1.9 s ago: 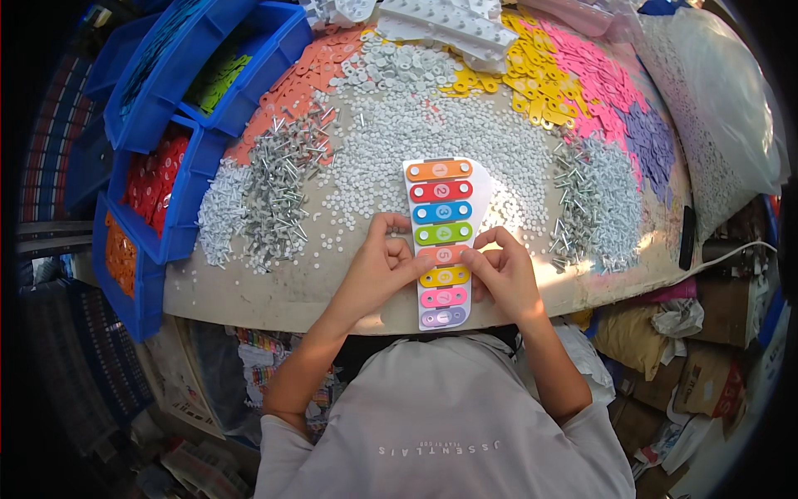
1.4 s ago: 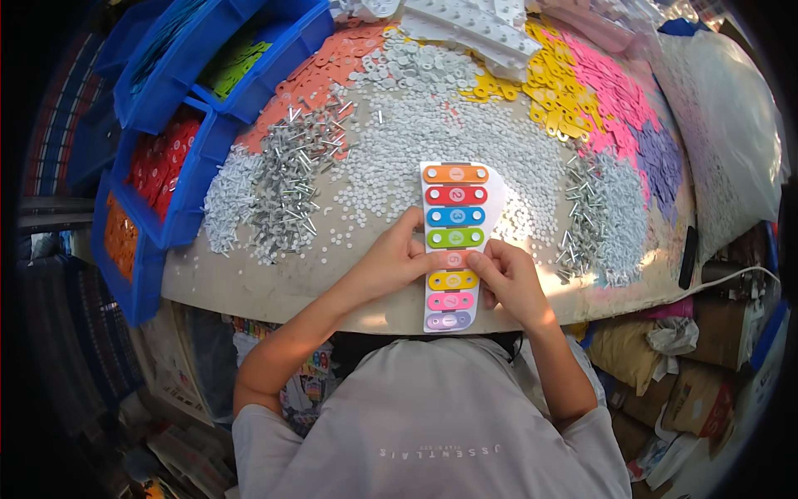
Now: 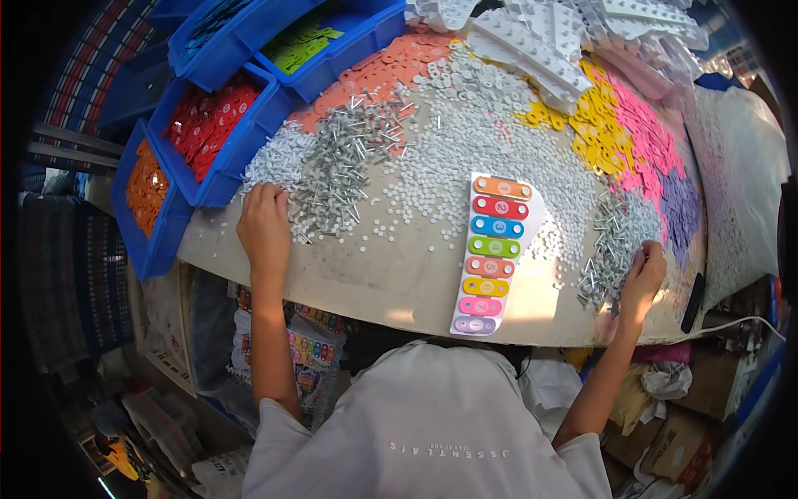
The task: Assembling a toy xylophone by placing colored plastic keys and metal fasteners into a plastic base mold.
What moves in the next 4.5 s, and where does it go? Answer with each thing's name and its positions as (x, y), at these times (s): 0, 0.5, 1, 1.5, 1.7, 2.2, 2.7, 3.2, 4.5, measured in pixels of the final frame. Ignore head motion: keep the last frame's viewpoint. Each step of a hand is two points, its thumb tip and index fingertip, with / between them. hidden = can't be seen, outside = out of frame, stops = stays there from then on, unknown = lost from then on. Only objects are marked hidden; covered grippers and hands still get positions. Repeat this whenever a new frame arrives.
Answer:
small white plastic peg: hidden (392, 248) (440, 279) (472, 284) hidden hidden hidden (472, 283) (472, 283)
left hand: (284, 192)/(279, 196) (375, 248)/(375, 243) (425, 277)/(429, 271) (462, 292)/(461, 285) (463, 292)/(462, 281) (478, 280)/(463, 250) (475, 281)/(464, 248) (285, 198)/(286, 195) (401, 264)/(402, 248)
right hand: (641, 253)/(641, 249) (553, 275)/(558, 269) (501, 294)/(509, 289) (500, 287)/(513, 286) (493, 290)/(507, 285) (494, 288)/(502, 283) (501, 288)/(506, 283) (638, 262)/(644, 248) (494, 315)/(496, 310)

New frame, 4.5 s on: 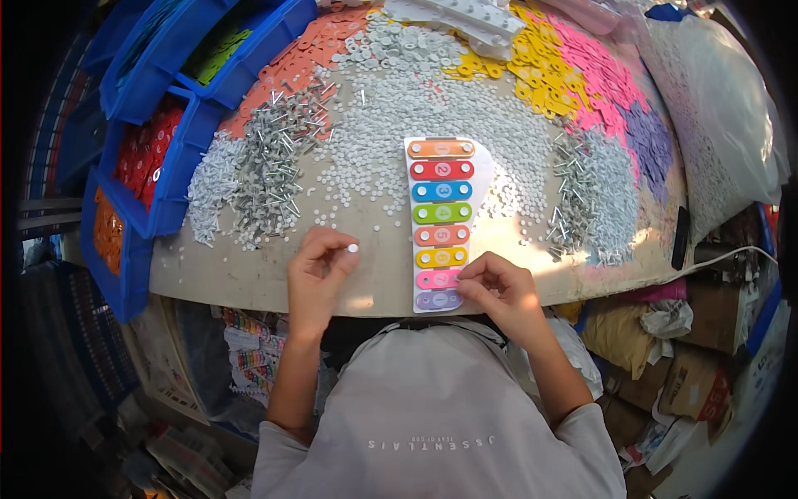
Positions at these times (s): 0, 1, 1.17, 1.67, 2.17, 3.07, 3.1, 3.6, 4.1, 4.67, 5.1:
toy xylophone with rainbow keys: (441, 223) (442, 223) (443, 222) (444, 222) (439, 221) (439, 221) (439, 221) (443, 223) (445, 223) (457, 216) (462, 207)
small white plastic peg: (353, 248) hidden hidden hidden (423, 279) (423, 279) (423, 279) (423, 279) (423, 279) hidden hidden
left hand: (351, 250)/(348, 234) (428, 287)/(421, 279) (431, 283)/(418, 257) (441, 279)/(441, 236) (399, 259)/(389, 233) (212, 229)/(211, 232) (211, 231)/(211, 234) (417, 320)/(423, 308) (421, 309)/(425, 305) (444, 296)/(420, 240) (437, 314)/(420, 253)
right hand: (460, 286)/(462, 280) (454, 277)/(465, 280) (454, 278)/(464, 282) (451, 277)/(464, 284) (571, 209)/(568, 212) (602, 207)/(601, 200) (591, 211)/(590, 204) (464, 312)/(466, 306) (459, 306)/(465, 305) (459, 292)/(462, 275) (454, 312)/(460, 282)

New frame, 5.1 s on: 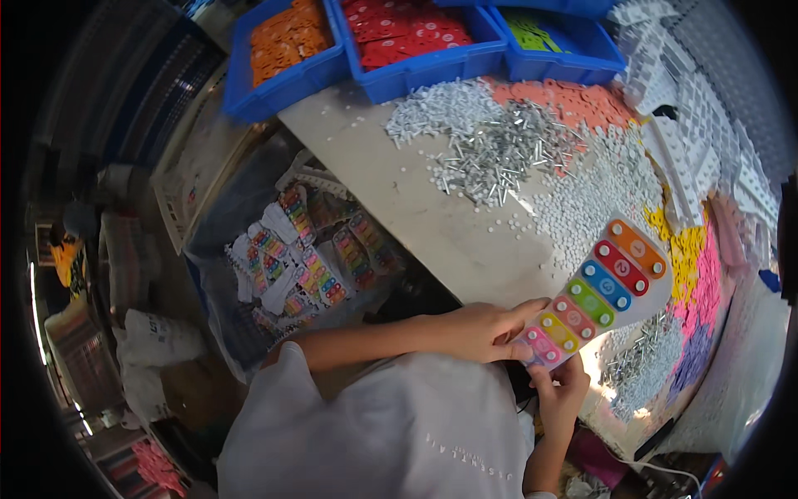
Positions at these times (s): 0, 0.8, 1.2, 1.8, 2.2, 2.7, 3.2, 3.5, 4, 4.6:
toy xylophone with rainbow keys: (592, 301) (290, 288) (276, 296) hidden hidden hidden hidden hidden hidden hidden
white plastic xylophone base: (673, 168) (673, 168) (673, 168) (673, 168) (679, 171) (699, 192) (576, 271) (572, 279) (586, 295) (586, 295)
left hand: (521, 356)/(539, 305) (309, 279)/(318, 280) (279, 294)/(282, 295) (488, 295)/(510, 290) (495, 276)/(505, 266) (497, 272)/(506, 263) (537, 273)/(538, 224) (543, 281)/(554, 235) (538, 193)/(539, 186) (542, 169)/(544, 163)
right hand: (529, 364)/(547, 347) (523, 300)/(528, 295) (522, 293)/(523, 292) (550, 302)/(557, 295) (678, 219)/(698, 203) (672, 240)/(707, 232) (551, 332)/(573, 314) (609, 361)/(619, 356) (614, 356)/(617, 361) (611, 272)/(615, 272)

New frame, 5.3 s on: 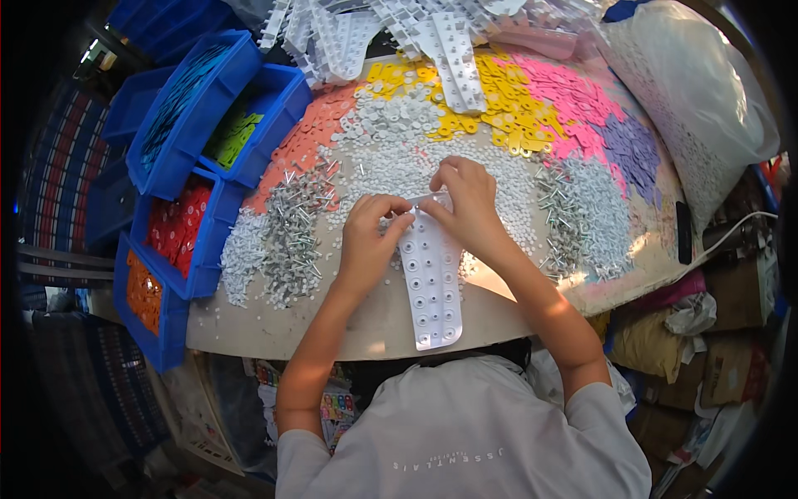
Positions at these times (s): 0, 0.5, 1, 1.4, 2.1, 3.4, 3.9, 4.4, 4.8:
left hand: (407, 218)/(402, 211) (425, 224)/(420, 219) (337, 203)/(335, 199) (371, 219)/(371, 211) (422, 245)/(422, 237) (427, 257)/(419, 251) (435, 282)/(430, 277) (368, 253)/(369, 245) (329, 176)/(323, 175)
right hand: (428, 201)/(437, 189) (547, 212)/(545, 193) (548, 205)/(552, 197) (554, 203)/(557, 202) (440, 265)/(442, 248) (551, 196)/(550, 190) (515, 235)/(511, 230) (444, 303)/(438, 291) (459, 290)/(461, 283)

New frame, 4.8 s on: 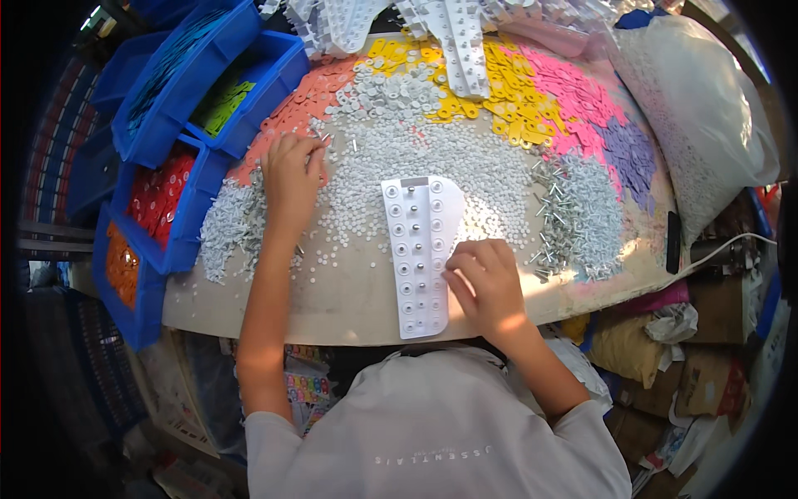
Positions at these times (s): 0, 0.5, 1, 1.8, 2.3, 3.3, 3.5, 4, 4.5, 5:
left hand: (319, 150)/(314, 148) (328, 144)/(322, 145) (320, 183)/(316, 178) (416, 288)/(414, 280) (409, 307)/(405, 300) (431, 342)/(424, 327) (396, 243)/(390, 232) (412, 110)/(411, 107) (411, 116)/(407, 114) (399, 197)/(398, 190)
right hand: (447, 278)/(451, 271) (553, 199)/(555, 191) (546, 178)/(549, 175) (444, 304)/(436, 293) (432, 313)/(422, 293) (445, 304)/(436, 283) (456, 236)/(456, 222) (442, 105)/(447, 102) (442, 117)/(447, 113) (446, 186)/(446, 182)

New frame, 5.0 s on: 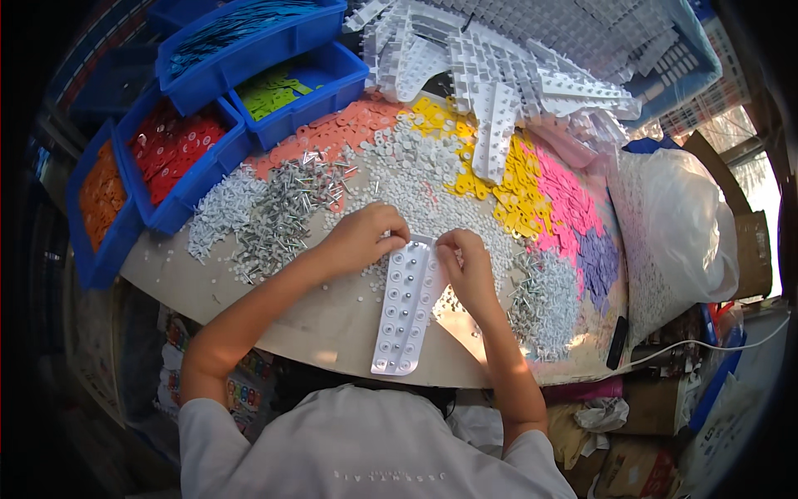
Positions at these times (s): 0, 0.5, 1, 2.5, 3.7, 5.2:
left hand: (401, 246)/(401, 239) (397, 243)/(397, 234) (397, 247)/(395, 244) (369, 171)/(367, 168) (353, 171)/(357, 162) (431, 134)/(440, 125)
right hand: (441, 250)/(442, 246) (438, 249)/(442, 245) (436, 205)/(441, 202) (454, 186)/(460, 189) (411, 193)/(411, 186) (459, 133)/(460, 126)

